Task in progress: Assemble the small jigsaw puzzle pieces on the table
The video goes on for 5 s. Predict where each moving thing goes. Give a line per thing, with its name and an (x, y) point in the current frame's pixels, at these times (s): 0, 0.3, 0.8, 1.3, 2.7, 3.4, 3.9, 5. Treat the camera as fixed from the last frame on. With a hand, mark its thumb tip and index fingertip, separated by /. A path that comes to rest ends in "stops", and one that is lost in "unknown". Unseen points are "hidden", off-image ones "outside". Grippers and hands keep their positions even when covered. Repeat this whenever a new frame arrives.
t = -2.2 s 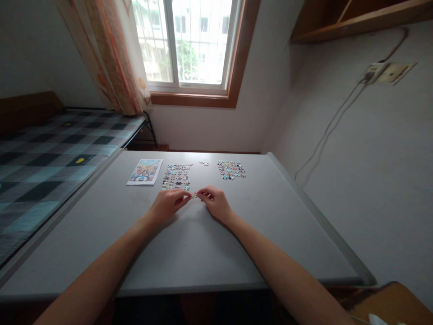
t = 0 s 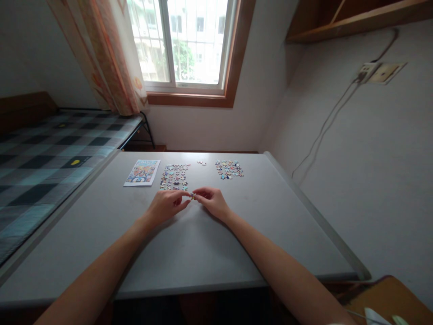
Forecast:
small colorful jigsaw piece: (193, 197) (192, 195) (192, 196) (194, 195) (238, 179) stops
left hand: (188, 202)/(189, 198) (187, 199)/(189, 194) (186, 199)/(188, 197) (186, 199)/(189, 196) (189, 205)/(190, 208) (189, 205)/(190, 208) (192, 208)/(192, 210) (192, 210)/(195, 207)
right hand: (194, 197)/(192, 194) (194, 197)/(191, 194) (194, 197)/(192, 193) (196, 195)/(193, 191) (239, 178)/(238, 176) (239, 180)/(236, 179) stops

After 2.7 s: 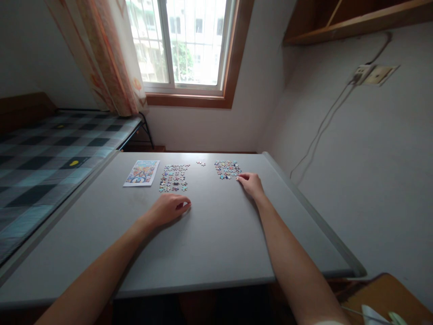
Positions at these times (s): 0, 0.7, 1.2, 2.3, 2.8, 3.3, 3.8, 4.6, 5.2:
right hand: (238, 178)/(237, 177) (238, 180)/(235, 179) (239, 179)/(235, 179) (238, 180)/(234, 179) (236, 178)/(233, 180) (213, 189)/(218, 195) stops

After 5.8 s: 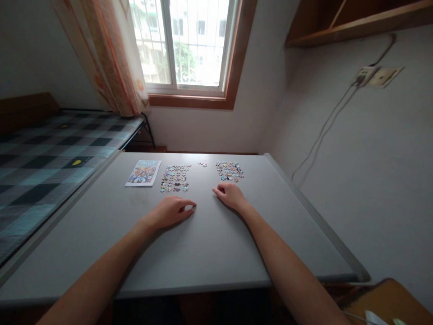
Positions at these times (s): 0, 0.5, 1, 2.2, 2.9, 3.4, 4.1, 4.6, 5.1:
right hand: (214, 189)/(219, 195) (214, 190)/(219, 196) (214, 189)/(219, 196) (214, 189)/(219, 195) (214, 189)/(218, 195) (214, 189)/(219, 196) (214, 189)/(216, 194) (194, 184)/(199, 174) (198, 174)/(202, 167)

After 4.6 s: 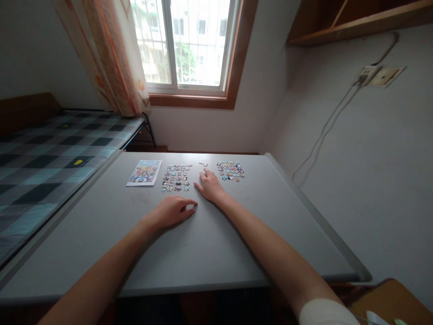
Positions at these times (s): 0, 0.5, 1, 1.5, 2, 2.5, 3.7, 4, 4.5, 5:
small colorful jigsaw piece: (205, 165) (205, 166) (206, 174) (207, 184) (206, 185) (194, 191) (195, 202) stops
left hand: (194, 211)/(197, 207) (194, 210)/(198, 206) (194, 210)/(197, 206) (194, 210)/(197, 207) (194, 210)/(197, 206) (191, 199)/(191, 193) (193, 205)/(190, 202) stops
right hand: (195, 183)/(200, 173) (199, 174)/(203, 167) (201, 182)/(201, 176) (202, 185)/(204, 182) (204, 187)/(205, 185) (196, 192)/(194, 189) (194, 199)/(192, 199) stops

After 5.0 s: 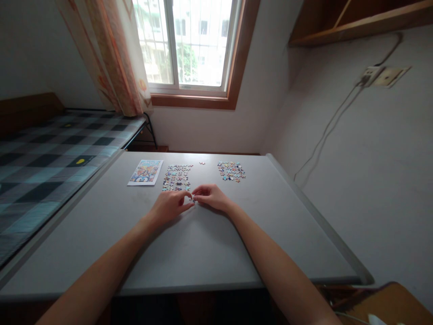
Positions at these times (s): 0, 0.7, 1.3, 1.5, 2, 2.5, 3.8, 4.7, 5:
right hand: (193, 198)/(192, 197) (196, 174)/(191, 170) (194, 174)/(186, 168) (193, 175)/(187, 170) (197, 174)/(193, 173) (189, 173)/(187, 165) (184, 175)/(181, 168) (175, 172)/(175, 170) (169, 173)/(169, 170)

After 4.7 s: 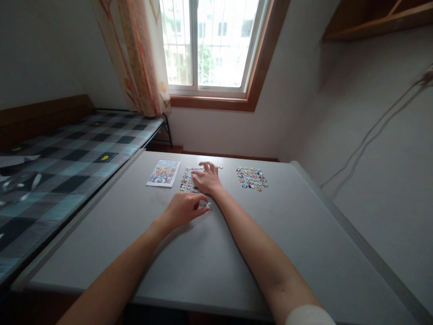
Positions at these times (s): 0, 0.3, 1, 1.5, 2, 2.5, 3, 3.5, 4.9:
right hand: (193, 175)/(192, 173) (186, 176)/(185, 173) (229, 162)/(223, 157) (223, 175)/(218, 166) (222, 183)/(221, 164) (218, 183)/(214, 169) (211, 181)/(211, 175) (203, 181)/(202, 174) (190, 189)/(188, 179)

